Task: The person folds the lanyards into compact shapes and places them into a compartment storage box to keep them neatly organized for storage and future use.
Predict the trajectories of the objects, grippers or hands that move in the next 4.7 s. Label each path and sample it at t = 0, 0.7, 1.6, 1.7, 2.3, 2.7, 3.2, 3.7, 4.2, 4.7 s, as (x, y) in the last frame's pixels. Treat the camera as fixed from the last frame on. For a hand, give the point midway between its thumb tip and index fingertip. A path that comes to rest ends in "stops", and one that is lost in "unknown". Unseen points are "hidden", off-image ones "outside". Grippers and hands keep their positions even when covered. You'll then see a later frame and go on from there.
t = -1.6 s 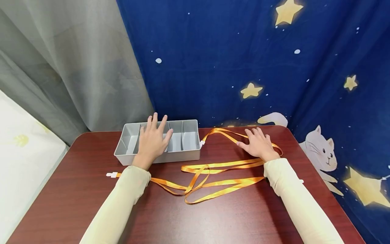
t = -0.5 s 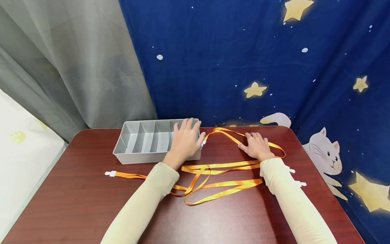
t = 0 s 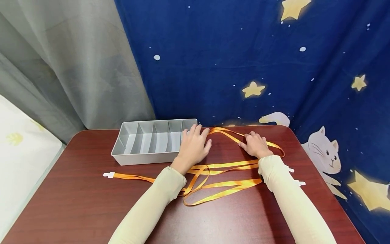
orange lanyard with white clip: (238, 139) (240, 140) (239, 140) (239, 140) (236, 136) (236, 134) (236, 129) stops
left hand: (206, 134) (210, 137) (220, 141) (221, 141) (222, 136) (227, 135) (230, 129) (230, 131) (234, 125) (228, 118)
right hand: (239, 140) (238, 143) (238, 143) (237, 143) (236, 139) (236, 137) (236, 129) (238, 124) (238, 120) (232, 123)

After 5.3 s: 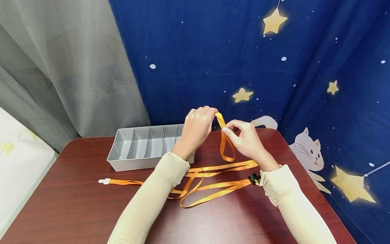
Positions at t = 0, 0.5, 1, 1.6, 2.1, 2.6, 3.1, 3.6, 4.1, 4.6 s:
orange lanyard with white clip: (224, 129) (219, 134) (218, 133) (218, 132) (218, 132) (217, 131) (217, 129) (218, 127) (215, 129) (214, 134)
left hand: (212, 113) (214, 112) (219, 111) (220, 111) (221, 112) (220, 112) (219, 112) (220, 111) (214, 106) (205, 106)
right hand: (220, 130) (216, 138) (216, 137) (216, 137) (213, 136) (210, 136) (210, 134) (211, 133) (211, 135) (211, 142)

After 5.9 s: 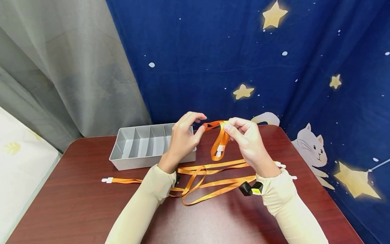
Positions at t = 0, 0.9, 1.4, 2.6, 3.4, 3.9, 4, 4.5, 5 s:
left hand: (203, 121) (208, 133) (209, 137) (216, 148) (214, 141) (218, 148) (217, 148) (220, 149) (216, 148)
right hand: (221, 128) (221, 121) (219, 120) (219, 120) (215, 122) (213, 124) (213, 125) (213, 125) (220, 124)

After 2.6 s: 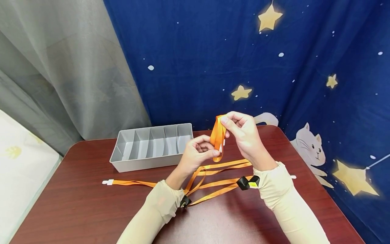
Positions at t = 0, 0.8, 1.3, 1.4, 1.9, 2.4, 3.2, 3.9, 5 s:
left hand: (215, 149) (213, 141) (217, 148) (216, 148) (219, 149) (215, 148) (213, 150) (213, 150) (209, 143)
right hand: (217, 121) (213, 123) (211, 125) (212, 125) (211, 126) (218, 124) (223, 125) (222, 132) (209, 140)

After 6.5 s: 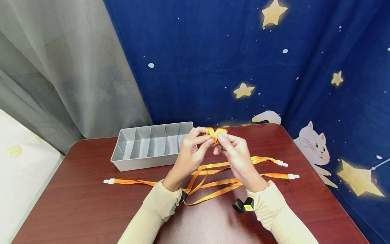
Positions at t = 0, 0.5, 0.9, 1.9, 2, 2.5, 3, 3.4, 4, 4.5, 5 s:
orange lanyard with white clip: (216, 134) (216, 136) (215, 138) (209, 139) (209, 139) (197, 137) (190, 137) (185, 139) (184, 142) stops
left hand: (212, 140) (210, 140) (210, 141) (185, 147) (179, 149) (172, 154) stops
right hand: (213, 137) (214, 138) (212, 138) (208, 140) (207, 139) (195, 137) (188, 136) (187, 141) (186, 144) (183, 145) (203, 146)

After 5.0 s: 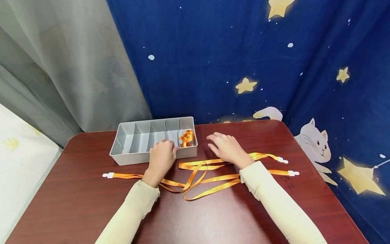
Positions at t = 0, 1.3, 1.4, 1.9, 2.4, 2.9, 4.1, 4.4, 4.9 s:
orange lanyard with white clip: (227, 163) (231, 161) (232, 161) (231, 162) (231, 161) (232, 158) (236, 137) (237, 134) (237, 137)
left hand: (172, 149) (218, 166) (218, 166) (218, 165) (219, 164) (222, 162) (220, 134) stops
right hand: (204, 142) (230, 161) (230, 161) (231, 162) (230, 162) (228, 159) (228, 134) (229, 129) (229, 121)

